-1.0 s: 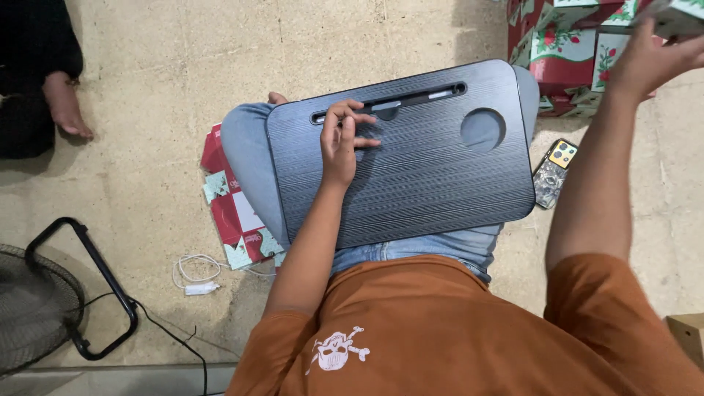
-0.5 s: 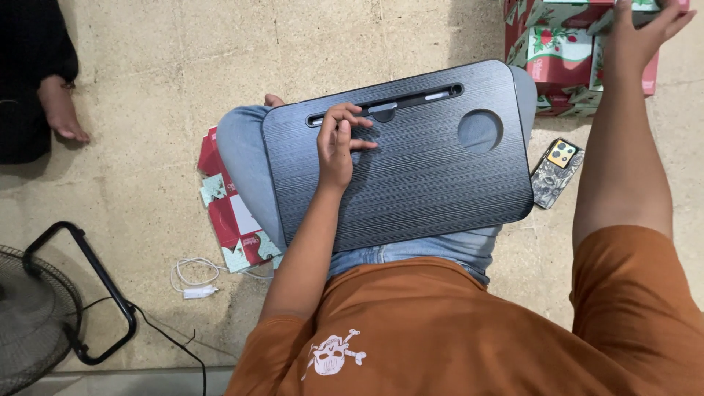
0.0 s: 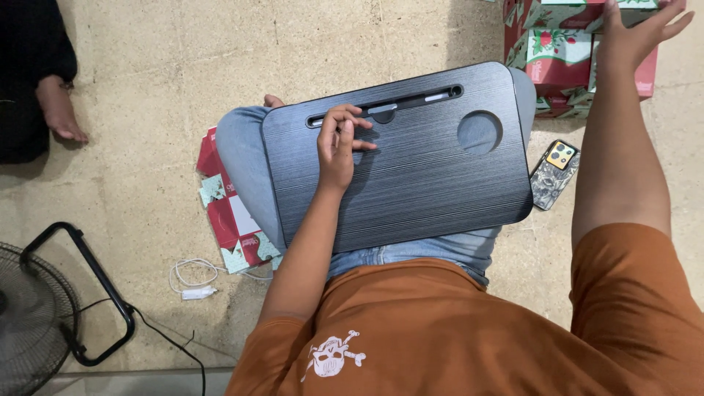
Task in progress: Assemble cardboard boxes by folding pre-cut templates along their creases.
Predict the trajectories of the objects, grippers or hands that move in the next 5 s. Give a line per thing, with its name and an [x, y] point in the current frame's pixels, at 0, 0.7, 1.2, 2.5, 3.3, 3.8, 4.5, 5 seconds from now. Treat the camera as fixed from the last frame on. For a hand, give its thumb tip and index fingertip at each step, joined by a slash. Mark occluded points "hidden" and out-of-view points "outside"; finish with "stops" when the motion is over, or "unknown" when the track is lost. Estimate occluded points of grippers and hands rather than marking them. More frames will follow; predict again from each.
assembled red and mint floral box: [641, 9] [617, 5] stops
flat die-cut cardboard box template: [243, 213] [243, 213] [243, 213] [226, 197] [341, 117] [366, 113] [374, 113] [374, 112]
left hand: [349, 122]/[360, 120] [357, 126]/[364, 126] [286, 123]/[286, 117] [182, 216]/[184, 216] [365, 155]/[344, 111] [408, 151]/[401, 95] [393, 130]/[393, 99] [393, 130]/[394, 100]
right hand: outside outside/[656, 3] [408, 74]/[419, 83] [405, 73]/[413, 78] [415, 62]/[416, 48] [398, 84]/[419, 78] [409, 158]/[415, 81] [403, 93]/[428, 78]

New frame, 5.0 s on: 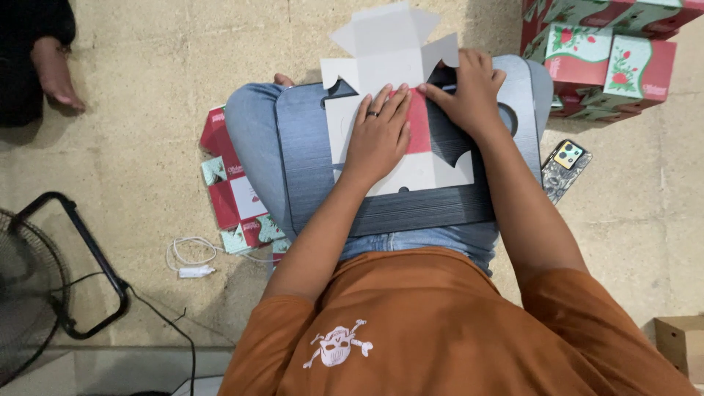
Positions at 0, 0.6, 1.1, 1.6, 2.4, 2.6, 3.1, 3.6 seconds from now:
flat die-cut cardboard box template: [391, 103] [380, 110] [354, 109] [353, 106] [356, 105] [356, 103] [364, 106] [384, 118]
left hand: [407, 123]/[410, 92] [419, 126]/[402, 93] [410, 131]/[433, 105] [410, 137]/[435, 117] [409, 134]/[433, 126] [415, 137]/[431, 124] [433, 137]/[405, 96] [429, 152]/[421, 115]
right hand: [420, 86]/[446, 72] [458, 135]/[483, 88] [451, 134]/[445, 127] [447, 121]/[453, 107] [454, 134]/[456, 123] [441, 116]/[455, 117] [450, 139]/[451, 123] [443, 90]/[451, 82]

